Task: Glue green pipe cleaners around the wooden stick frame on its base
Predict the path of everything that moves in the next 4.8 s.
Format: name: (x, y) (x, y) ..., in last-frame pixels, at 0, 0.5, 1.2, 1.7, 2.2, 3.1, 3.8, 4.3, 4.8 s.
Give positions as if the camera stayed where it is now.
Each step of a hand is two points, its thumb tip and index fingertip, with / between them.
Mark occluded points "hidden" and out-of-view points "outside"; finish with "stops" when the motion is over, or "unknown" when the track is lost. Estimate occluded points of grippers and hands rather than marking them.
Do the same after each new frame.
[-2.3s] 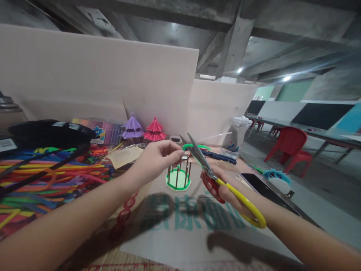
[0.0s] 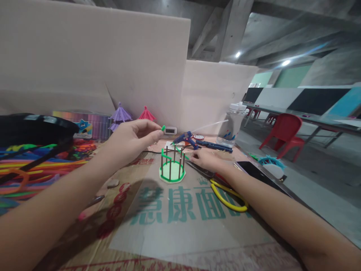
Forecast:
blue hot glue gun: (185, 138) (185, 138) (185, 138) (190, 131) (197, 144) (190, 154) stops
left hand: (164, 133)/(159, 135) (166, 135)/(161, 138) (164, 135)/(164, 132) (166, 150)/(167, 150) (167, 157)/(167, 157) (166, 157)/(167, 158) stops
right hand: (189, 160)/(194, 162) (188, 158)/(190, 158) (193, 143)/(193, 139) (190, 138)/(191, 139) (201, 152)/(201, 155) (197, 159)/(208, 167) (196, 159)/(200, 161) (196, 159)/(199, 160) (200, 158)/(200, 165)

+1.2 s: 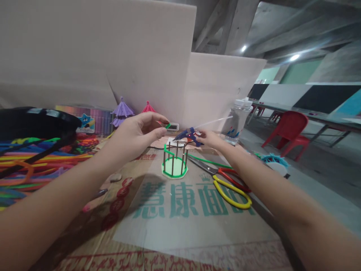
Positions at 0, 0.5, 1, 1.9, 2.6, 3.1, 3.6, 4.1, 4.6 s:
blue hot glue gun: (188, 134) (193, 127) (203, 139) (195, 149) (196, 149) (197, 149) (198, 148) (204, 146) (204, 147)
left hand: (168, 130)/(167, 127) (169, 146)/(170, 145) (169, 152)/(169, 152) (169, 153)/(170, 154) (169, 152)/(169, 154) (169, 152)/(168, 154) (168, 152)/(167, 154) stops
right hand: (195, 139)/(196, 136) (193, 134)/(193, 135) (204, 148)/(204, 151) (200, 155)/(211, 163) (199, 155)/(203, 157) (199, 156)/(202, 156) (203, 154)/(203, 162) (208, 152)/(210, 160) (208, 153)/(213, 161)

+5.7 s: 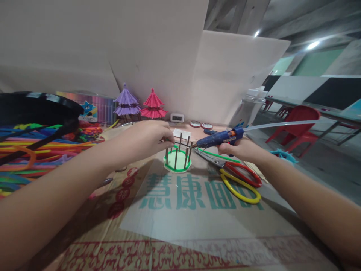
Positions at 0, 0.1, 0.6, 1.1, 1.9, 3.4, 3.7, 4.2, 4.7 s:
blue hot glue gun: (221, 138) (221, 138) (220, 137) (223, 134) (196, 126) (195, 138) (196, 127) (195, 127) (187, 128)
short green pipe cleaner piece: hidden hidden hidden hidden (175, 125) (181, 132) (178, 127) (175, 118) (178, 124)
left hand: (173, 143)/(171, 145) (173, 143)/(171, 145) (173, 143)/(171, 145) (174, 142)/(172, 145) (168, 124)/(173, 125) (176, 130)/(173, 133) (172, 125)/(169, 129) (167, 118)/(164, 120) (171, 123)/(168, 127)
right hand: (216, 146)/(215, 148) (217, 146)/(214, 147) (215, 146)/(217, 151) (216, 141)/(213, 148) (192, 134)/(194, 134) (201, 142)/(199, 138) (202, 135)/(201, 133) (200, 137)/(199, 134) (214, 139)/(215, 141)

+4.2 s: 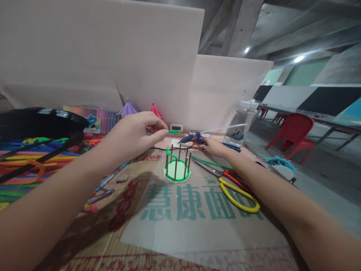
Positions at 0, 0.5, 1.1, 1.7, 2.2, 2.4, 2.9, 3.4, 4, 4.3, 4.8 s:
short green pipe cleaner piece: (174, 132) (177, 136) (181, 144) (179, 155) (178, 156) (177, 157) (177, 157) (178, 158) (180, 158) (182, 159) hidden
left hand: (167, 132)/(164, 133) (170, 136)/(168, 140) (181, 145)/(176, 148) (172, 155)/(174, 154) (171, 154)/(172, 155) (171, 154)/(173, 155) (172, 155)/(172, 154) (174, 148)/(174, 149) (181, 157)/(181, 151) (182, 155)/(180, 154) (183, 156)/(179, 157)
right hand: (199, 146)/(197, 143) (212, 148)/(213, 150) (184, 142)/(183, 145) (186, 150)/(184, 155) (185, 153)/(184, 157) (185, 153)/(184, 158) (184, 151)/(183, 156) (188, 168)/(187, 169) (183, 168)/(178, 171) stops

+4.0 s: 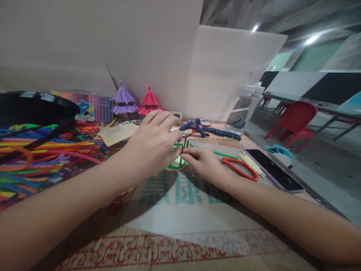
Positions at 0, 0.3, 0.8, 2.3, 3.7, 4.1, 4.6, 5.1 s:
left hand: (179, 143)/(179, 138) (180, 141)/(178, 141) (181, 143)/(177, 144) (173, 151)/(178, 144) (176, 134)/(175, 136) (181, 145)/(180, 142) (182, 144)/(179, 145) (178, 148)/(185, 130)
right hand: (181, 155)/(177, 158) (181, 155)/(178, 158) (181, 156)/(177, 158) (178, 145)/(177, 146) (191, 147)/(192, 152) (183, 155)/(178, 155) (181, 157)/(176, 158) (182, 158)/(178, 157)

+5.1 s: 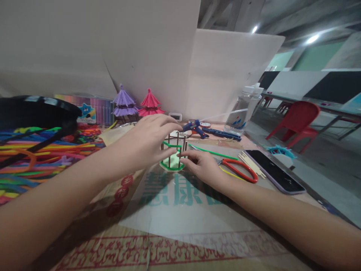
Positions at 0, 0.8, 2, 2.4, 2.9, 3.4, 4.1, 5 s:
left hand: (176, 149)/(183, 131) (172, 166)/(166, 135) (168, 164)/(167, 146) (168, 164)/(168, 142) (167, 160)/(168, 144) (166, 153)/(166, 138) (168, 160)/(164, 137) (167, 164)/(175, 148)
right hand: (181, 159)/(177, 158) (186, 165)/(191, 172) (191, 165)/(180, 154) (189, 165)/(179, 154) (192, 155)/(190, 150) (185, 157)/(181, 151) (185, 161)/(185, 163) (184, 162)/(184, 165)

